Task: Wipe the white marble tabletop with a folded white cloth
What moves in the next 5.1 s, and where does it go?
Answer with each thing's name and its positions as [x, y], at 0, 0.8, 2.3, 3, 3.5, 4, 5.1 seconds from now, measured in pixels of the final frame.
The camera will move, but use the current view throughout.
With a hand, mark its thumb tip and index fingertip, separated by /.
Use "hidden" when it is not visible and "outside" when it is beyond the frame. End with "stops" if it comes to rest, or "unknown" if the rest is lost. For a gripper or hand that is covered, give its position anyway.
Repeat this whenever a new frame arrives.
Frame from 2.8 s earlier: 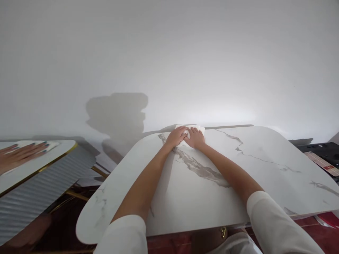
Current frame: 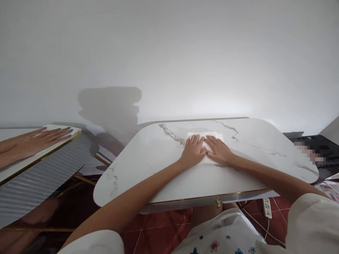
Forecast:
folded white cloth: [205, 146] [202, 126] [213, 140] [221, 165] [220, 144] [215, 128] [218, 122]
left hand: [204, 147]/[204, 138] [200, 126]/[201, 121] [211, 141]/[212, 132] [220, 167]/[220, 152] [220, 145]/[220, 136] [215, 129]/[215, 123] [218, 121]/[218, 118]
right hand: [206, 151]/[203, 139] [202, 128]/[201, 121] [214, 144]/[212, 133] [223, 171]/[218, 153] [222, 149]/[220, 137] [216, 131]/[214, 123] [219, 123]/[217, 117]

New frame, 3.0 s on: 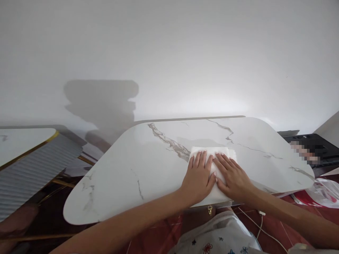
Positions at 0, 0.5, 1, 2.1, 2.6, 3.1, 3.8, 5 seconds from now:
folded white cloth: [213, 171] [214, 146] [209, 129] [212, 121] [217, 124] [219, 134] [227, 165] [223, 126]
left hand: [212, 172]/[213, 156] [214, 148]/[213, 138] [208, 129]/[209, 123] [212, 120]/[213, 117] [216, 124]/[217, 119] [218, 135]/[218, 128] [227, 168]/[228, 151] [222, 126]/[223, 122]
right hand: [216, 177]/[210, 157] [215, 152]/[213, 139] [210, 132]/[208, 123] [214, 122]/[212, 116] [218, 126]/[217, 119] [220, 138]/[217, 128] [229, 173]/[224, 153] [225, 127]/[222, 121]

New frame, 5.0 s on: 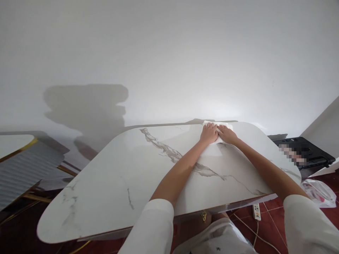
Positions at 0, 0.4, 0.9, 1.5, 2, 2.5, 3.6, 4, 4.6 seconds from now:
folded white cloth: [218, 131] [215, 125] [216, 125] [223, 128] [227, 139] [231, 156] [242, 148] [235, 139] [224, 127]
left hand: [216, 131]/[218, 127] [213, 124]/[214, 122] [215, 123]/[214, 121] [222, 128]/[220, 123] [226, 138]/[223, 131] [230, 157]/[228, 145] [244, 152]/[240, 141] [236, 141]/[234, 133] [224, 128]/[224, 123]
right hand: [219, 132]/[216, 126] [216, 125]/[215, 120] [217, 124]/[216, 120] [225, 129]/[223, 123] [228, 140]/[225, 132] [233, 156]/[230, 145] [245, 151]/[241, 140] [237, 140]/[235, 132] [226, 127]/[225, 122]

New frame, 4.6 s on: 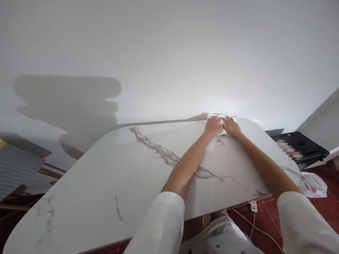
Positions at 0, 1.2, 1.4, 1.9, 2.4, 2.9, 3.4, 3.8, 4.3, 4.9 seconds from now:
folded white cloth: [222, 123] [181, 126] [171, 129] [127, 143] [79, 183] [88, 200] [126, 154] [133, 141] [143, 131] [153, 132]
left hand: [221, 124]/[221, 119] [178, 127]/[180, 120] [167, 131]/[171, 123] [120, 147]/[127, 136] [71, 191]/[79, 166] [83, 209]/[87, 181] [120, 158]/[126, 145] [127, 144]/[132, 134] [138, 133]/[142, 125] [148, 135]/[152, 126]
right hand: [224, 124]/[222, 117] [182, 126]/[183, 119] [172, 129]/[173, 121] [125, 144]/[130, 134] [75, 185]/[87, 165] [86, 207]/[95, 179] [124, 157]/[129, 144] [132, 142]/[135, 133] [143, 131]/[145, 124] [152, 134]/[155, 126]

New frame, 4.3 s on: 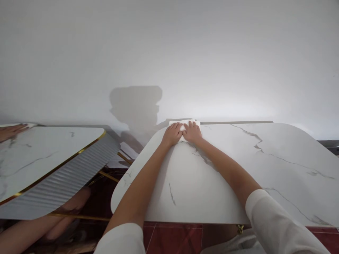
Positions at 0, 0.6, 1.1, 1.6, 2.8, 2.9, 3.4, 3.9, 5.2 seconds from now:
folded white cloth: [184, 130] [192, 132] [194, 143] [182, 166] [198, 150] [197, 145] [194, 132] [201, 127] [204, 153]
left hand: [180, 131]/[183, 125] [188, 133]/[191, 126] [190, 144]/[192, 136] [178, 169]/[182, 154] [196, 152]/[197, 142] [196, 147]/[196, 138] [192, 135]/[193, 127] [199, 129]/[200, 122] [202, 156]/[202, 145]
right hand: [184, 130]/[185, 124] [191, 133]/[193, 126] [193, 145]/[195, 135] [181, 169]/[184, 153] [200, 152]/[198, 141] [199, 146]/[197, 137] [196, 133]/[194, 126] [203, 128]/[201, 122] [206, 157]/[205, 145]

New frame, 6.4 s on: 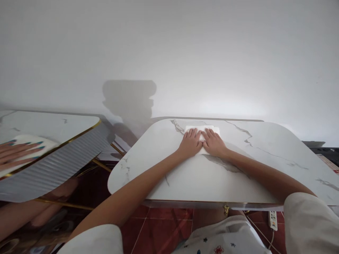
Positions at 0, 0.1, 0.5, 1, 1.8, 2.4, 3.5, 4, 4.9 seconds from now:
folded white cloth: [202, 138] [202, 136] [195, 130] [190, 125] [193, 122] [200, 123] [185, 164] [202, 165] [209, 126]
left hand: [200, 141]/[201, 132] [199, 138]/[200, 130] [193, 132]/[194, 124] [188, 126]/[190, 120] [190, 122]/[192, 117] [198, 125]/[200, 119] [180, 168]/[186, 152] [198, 169]/[202, 152] [207, 128]/[208, 121]
right hand: [204, 141]/[202, 132] [202, 138]/[201, 130] [196, 132]/[195, 124] [191, 126]/[191, 120] [194, 121]/[193, 117] [201, 124]/[201, 118] [184, 167]/[185, 151] [202, 168]/[199, 152] [209, 127]/[208, 120]

